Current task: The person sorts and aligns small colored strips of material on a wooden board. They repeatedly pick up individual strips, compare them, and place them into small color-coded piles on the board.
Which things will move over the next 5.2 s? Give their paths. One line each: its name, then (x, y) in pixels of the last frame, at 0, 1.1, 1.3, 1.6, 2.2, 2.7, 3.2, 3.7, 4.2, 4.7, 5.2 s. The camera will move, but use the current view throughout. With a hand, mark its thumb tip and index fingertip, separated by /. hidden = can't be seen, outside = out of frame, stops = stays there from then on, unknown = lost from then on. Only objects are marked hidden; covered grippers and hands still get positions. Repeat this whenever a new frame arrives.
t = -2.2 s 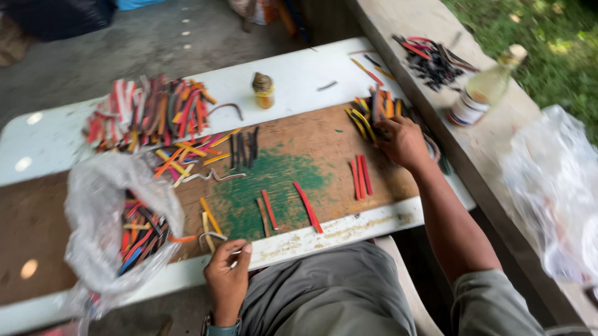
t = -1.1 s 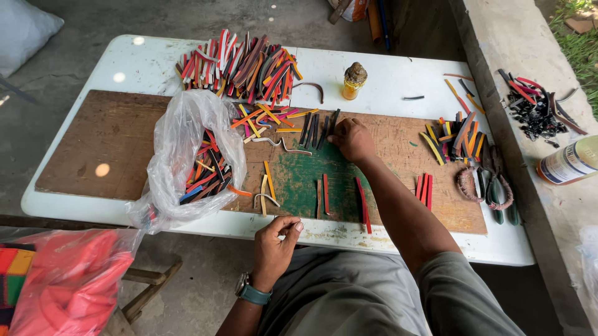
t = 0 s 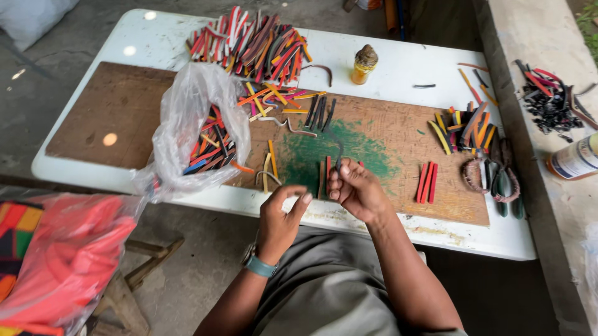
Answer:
black strip: (339, 154) (285, 187) (283, 183) (283, 181) (315, 193) (330, 198) (330, 199) (333, 195) (334, 203) (334, 205) (333, 212)
red strip: (329, 170) (329, 170) (329, 170) (322, 177) (335, 185) (335, 196) (334, 198) (333, 196) (338, 204) (334, 206) (333, 214)
left hand: (308, 197)/(303, 192) (288, 199)/(287, 180) (289, 201)/(286, 177) (290, 201)/(289, 180) (316, 207)/(320, 184) (329, 216)/(336, 185) (329, 218)/(332, 183) (331, 217)/(336, 182) (329, 213)/(336, 189) (328, 214)/(333, 186) (329, 213)/(336, 195)
right hand: (343, 167)/(339, 168) (346, 170)/(344, 165) (339, 167)/(336, 163) (336, 170)/(321, 165) (339, 198)/(336, 189) (338, 219)/(332, 196) (338, 222)/(334, 198) (336, 221)/(335, 198) (339, 217)/(337, 201) stops

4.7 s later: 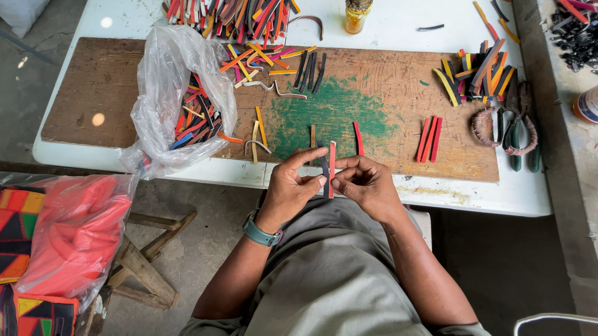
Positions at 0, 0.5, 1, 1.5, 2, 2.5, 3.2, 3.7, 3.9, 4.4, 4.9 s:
black strip: (324, 169) (325, 177) (325, 181) (326, 188) (327, 196) (324, 190) (331, 186) (336, 195) (338, 188) (342, 188) hidden
red strip: (332, 170) (331, 179) (330, 183) (332, 187) (333, 197) (329, 191) (336, 187) (342, 195) (344, 191) (346, 192) (501, 49)
left hand: (323, 179)/(326, 149) (325, 179)/(331, 158) (326, 176)/(330, 158) (327, 173)/(331, 164) (326, 174)/(323, 158) (326, 173)/(324, 159) (332, 179)/(325, 157) (331, 180)/(322, 163) (334, 177)/(324, 162) (342, 174)/(334, 157) (320, 159)/(312, 143)
right hand: (336, 183)/(336, 166) (337, 179)/(336, 162) (334, 183)/(335, 164) (336, 179)/(337, 162) (338, 176)/(340, 167) (337, 176)/(341, 167) (342, 177)/(346, 162) (343, 179)/(349, 168) (338, 176)/(346, 170) (344, 171)/(343, 170) (492, 48)/(493, 47)

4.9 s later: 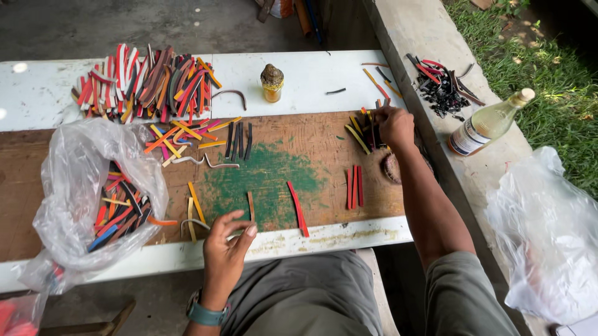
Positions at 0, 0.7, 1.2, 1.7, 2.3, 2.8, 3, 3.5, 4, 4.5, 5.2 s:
red strip: (385, 107) (360, 132) stops
black strip: (249, 141) (240, 130) (239, 173) (238, 234) (172, 240) (182, 229) (186, 230) (182, 225) (231, 233) (241, 235) (234, 230)
yellow strip: (196, 202) (196, 202) (196, 202) (196, 202) (196, 202) (193, 202) (191, 204) (239, 183) (254, 221) (254, 220) (248, 215)
left hand: (251, 228)/(241, 212) (234, 237)/(230, 231) (232, 229)/(239, 217) (243, 241)/(247, 231) (188, 237)/(180, 233) (196, 227)/(185, 211) (197, 227)/(186, 212) (195, 228)/(189, 212) (242, 245)/(240, 213) (246, 244)/(244, 210) (242, 241)/(236, 206)
right hand: (379, 108)/(379, 106) (244, 150)/(244, 144) (262, 205)/(263, 205) (251, 260)/(248, 254) (233, 210)/(220, 208) (213, 195)/(206, 193) (212, 198)/(203, 198) (240, 185)/(241, 183) (256, 228)/(251, 213) (259, 234)/(254, 210) (259, 242)/(257, 215)

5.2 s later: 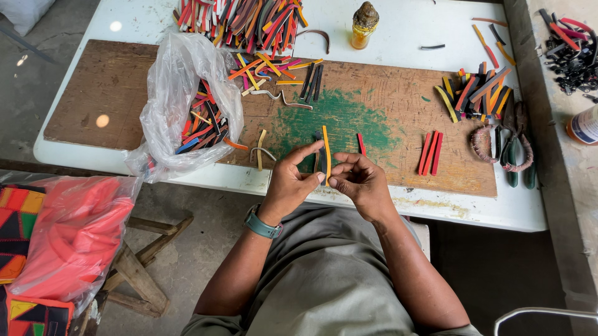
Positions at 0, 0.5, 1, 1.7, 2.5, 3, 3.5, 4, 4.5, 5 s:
black strip: (321, 159) (330, 165) (329, 173) (327, 176) (328, 177) (330, 188) (332, 191) (332, 189) (339, 186) (342, 173)
yellow strip: (328, 155) (335, 162) (336, 165) (338, 174) (334, 176) (338, 186) (339, 190) (338, 187) (345, 183) (349, 170)
left hand: (321, 175)/(323, 141) (326, 181)/(330, 145) (329, 172)/(320, 139) (329, 170)/(323, 146) (330, 173)/(325, 151) (331, 173)/(329, 150) (331, 167)/(326, 147) (332, 170)/(332, 153) (338, 173)/(331, 157) (343, 173)/(335, 154)
right hand: (334, 182)/(337, 158) (334, 182)/(337, 157) (337, 179)/(340, 159) (337, 178)/(336, 168) (334, 180)/(334, 172) (342, 171)/(340, 162) (341, 171)/(340, 166) (338, 172)/(340, 172) (344, 174)/(346, 172) (351, 176)/(351, 175)

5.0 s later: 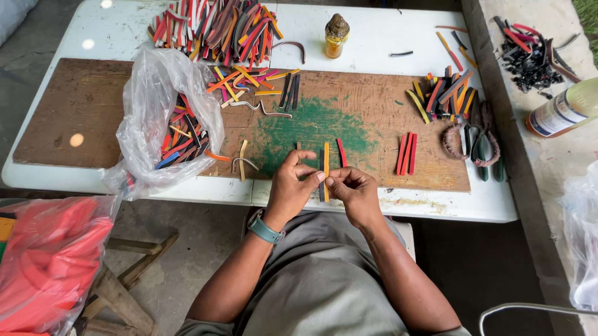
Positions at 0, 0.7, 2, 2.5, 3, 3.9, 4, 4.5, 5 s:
yellow strip: (326, 172) (442, 73) (442, 88) stops
black strip: (295, 91) (295, 91) (348, 101) (344, 163) (242, 174) (252, 149) (268, 155) (291, 158) (301, 164)
cream strip: (242, 160) (242, 160) (242, 160) (242, 160) (242, 160) (301, 125) (290, 131) (306, 169) (317, 168)
left hand: (322, 176)/(313, 157) (280, 155)/(273, 147) (340, 116)/(336, 112) (345, 162)/(349, 166) (251, 182)/(242, 172) (260, 158)/(262, 147) (275, 162)/(277, 148) (297, 170)/(299, 148) (305, 177)/(309, 151)
right hand: (330, 178)/(330, 176) (449, 91)/(449, 90) (376, 86)/(373, 89) (357, 147)/(352, 146) (266, 150)/(255, 145) (308, 138)/(312, 131) (302, 152)/(302, 144) (313, 182)/(308, 157) (321, 186)/(317, 164)

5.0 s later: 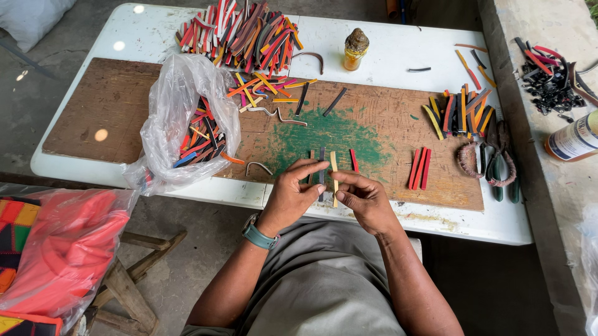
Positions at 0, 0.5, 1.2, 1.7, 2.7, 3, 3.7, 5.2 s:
black strip: (321, 174) (326, 174) (327, 175) (326, 177) (325, 184) (325, 185) (329, 189) (323, 197)
cream strip: (335, 178) (336, 176) (335, 178) (334, 180) (331, 188) (331, 189) (333, 190) (329, 194)
left hand: (322, 186)/(328, 161) (325, 193)/(333, 158) (326, 197)/(333, 160) (325, 199)/(331, 160) (323, 191)/(330, 170) (325, 191)/(331, 170) (325, 185)/(330, 173) (330, 189)/(330, 165)
right hand: (337, 197)/(334, 175) (336, 202)/(336, 171) (335, 204)/(333, 173) (334, 206)/(334, 174) (335, 198)/(337, 178) (334, 198)/(339, 175) stops

